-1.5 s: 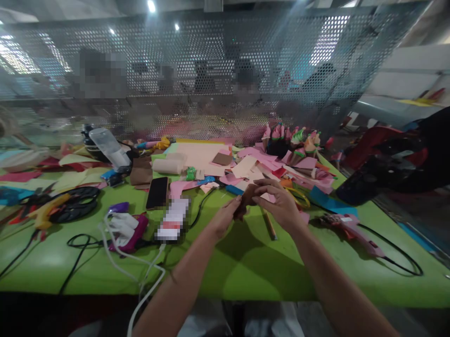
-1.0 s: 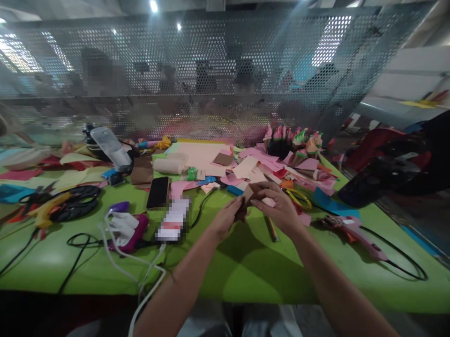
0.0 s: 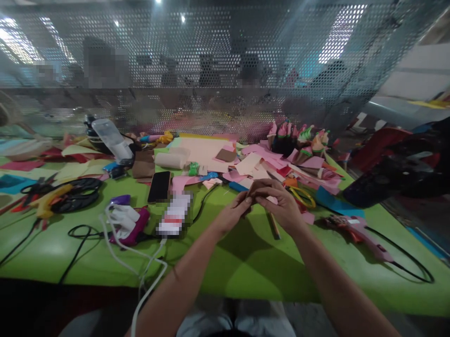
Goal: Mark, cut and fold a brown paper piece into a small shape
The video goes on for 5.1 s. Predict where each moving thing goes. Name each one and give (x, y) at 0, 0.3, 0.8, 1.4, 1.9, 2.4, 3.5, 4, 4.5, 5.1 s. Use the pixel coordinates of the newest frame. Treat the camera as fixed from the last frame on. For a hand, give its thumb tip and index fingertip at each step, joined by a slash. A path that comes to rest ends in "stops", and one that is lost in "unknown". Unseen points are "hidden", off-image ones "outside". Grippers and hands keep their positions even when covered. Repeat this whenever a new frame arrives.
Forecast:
small folded brown paper piece: (249, 198) (255, 191) (254, 196) (254, 196) (251, 198) (253, 195) (255, 194) (257, 194) (253, 189) (256, 190)
left hand: (253, 198)/(255, 195) (255, 198)/(257, 195) (249, 202)/(253, 190) (247, 202)/(255, 191) (247, 200)/(254, 188) (248, 200)/(253, 187) (253, 198)/(252, 206) stops
right hand: (255, 196)/(251, 197) (256, 195)/(256, 198) (258, 192)/(255, 201) (257, 190)/(256, 199) (256, 192)/(258, 200) (259, 190)/(261, 196) (264, 187)/(262, 194) (266, 185)/(266, 191) (260, 189)/(261, 194) (259, 190)/(265, 193)

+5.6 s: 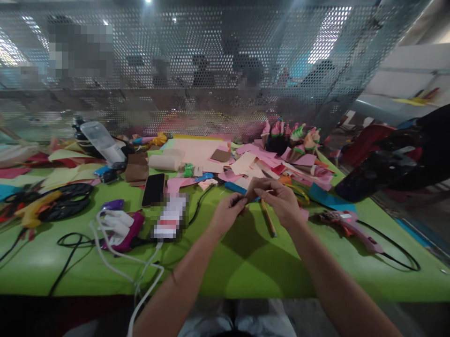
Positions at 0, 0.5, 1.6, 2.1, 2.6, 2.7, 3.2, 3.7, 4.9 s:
small folded brown paper piece: (252, 189) (256, 187) (257, 188) (253, 192) (254, 193) (254, 193) (256, 192) (250, 196) (247, 198)
left hand: (251, 199)/(248, 203) (246, 202)/(247, 207) (249, 205)/(246, 205) (250, 202)/(249, 206) (253, 206)/(256, 208) (252, 207)/(257, 209) (252, 206)/(257, 208) (244, 205)/(249, 204) (247, 201)/(251, 203)
right hand: (255, 189)/(257, 190) (260, 187)/(264, 188) (261, 187)/(265, 188) (256, 190)/(259, 192) (258, 188)/(259, 189) (258, 187)/(261, 190) (260, 187)/(261, 190) (256, 189)/(257, 193) (247, 200)/(246, 201)

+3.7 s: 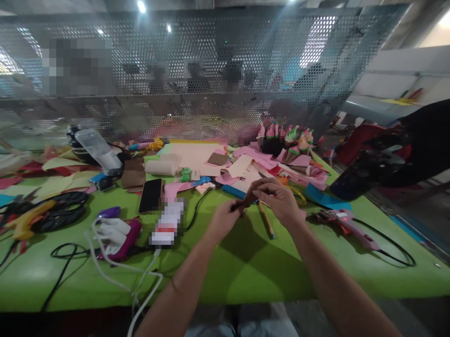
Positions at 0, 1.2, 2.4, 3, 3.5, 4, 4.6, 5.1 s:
right hand: (253, 191)/(254, 195) (245, 202)/(244, 204) (244, 206)/(243, 206) (244, 207)/(241, 208) (245, 200)/(247, 202) stops

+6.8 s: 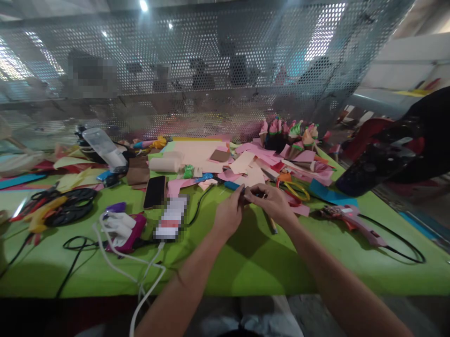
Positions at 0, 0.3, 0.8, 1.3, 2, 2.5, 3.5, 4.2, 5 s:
small folded brown paper piece: (245, 196) (247, 195) (249, 197) (250, 195) (250, 191) (249, 192) (252, 189) (247, 189) (247, 195)
left hand: (240, 201)/(243, 186) (243, 198)/(247, 186) (241, 203)/(244, 185) (246, 203)/(247, 182) (242, 193)/(245, 199) (245, 193)/(245, 203) (239, 198)/(241, 200) (241, 196)/(245, 202) (246, 196)/(248, 204)
right hand: (245, 196)/(245, 197) (250, 196)/(247, 193) (247, 195)/(248, 196) (250, 193)/(251, 190) (254, 188)/(257, 182) (254, 188)/(256, 182) (259, 184)/(262, 179) (256, 186)/(255, 180) (249, 191)/(257, 196)

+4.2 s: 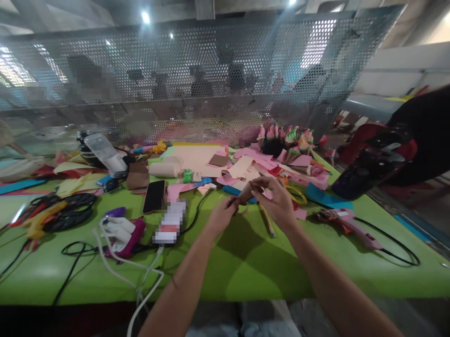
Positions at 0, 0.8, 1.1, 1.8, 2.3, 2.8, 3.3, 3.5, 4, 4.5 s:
left hand: (240, 200)/(244, 207) (245, 200)/(246, 208) (240, 196)/(243, 206) (244, 200)/(245, 211) (246, 199)/(244, 207) (246, 204)/(247, 209) (243, 203)/(247, 206) (243, 204)/(247, 203) (240, 203)/(243, 194) (238, 202)/(241, 197)
right hand: (254, 191)/(253, 184) (247, 195)/(255, 200) (248, 196)/(250, 197) (249, 192)/(252, 192) (254, 189)/(257, 189) (254, 190)/(259, 192) stops

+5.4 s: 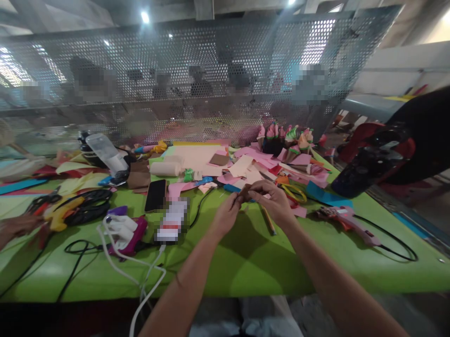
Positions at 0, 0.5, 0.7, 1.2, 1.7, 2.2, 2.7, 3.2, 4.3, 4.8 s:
right hand: (249, 193)/(250, 195) (248, 193)/(250, 195) (247, 194)/(250, 197) (246, 196)/(247, 198) (243, 199)/(244, 200) (243, 200)/(243, 203) (246, 197)/(246, 198) (245, 198)/(244, 199) (245, 198)/(247, 200) (247, 196)/(249, 197)

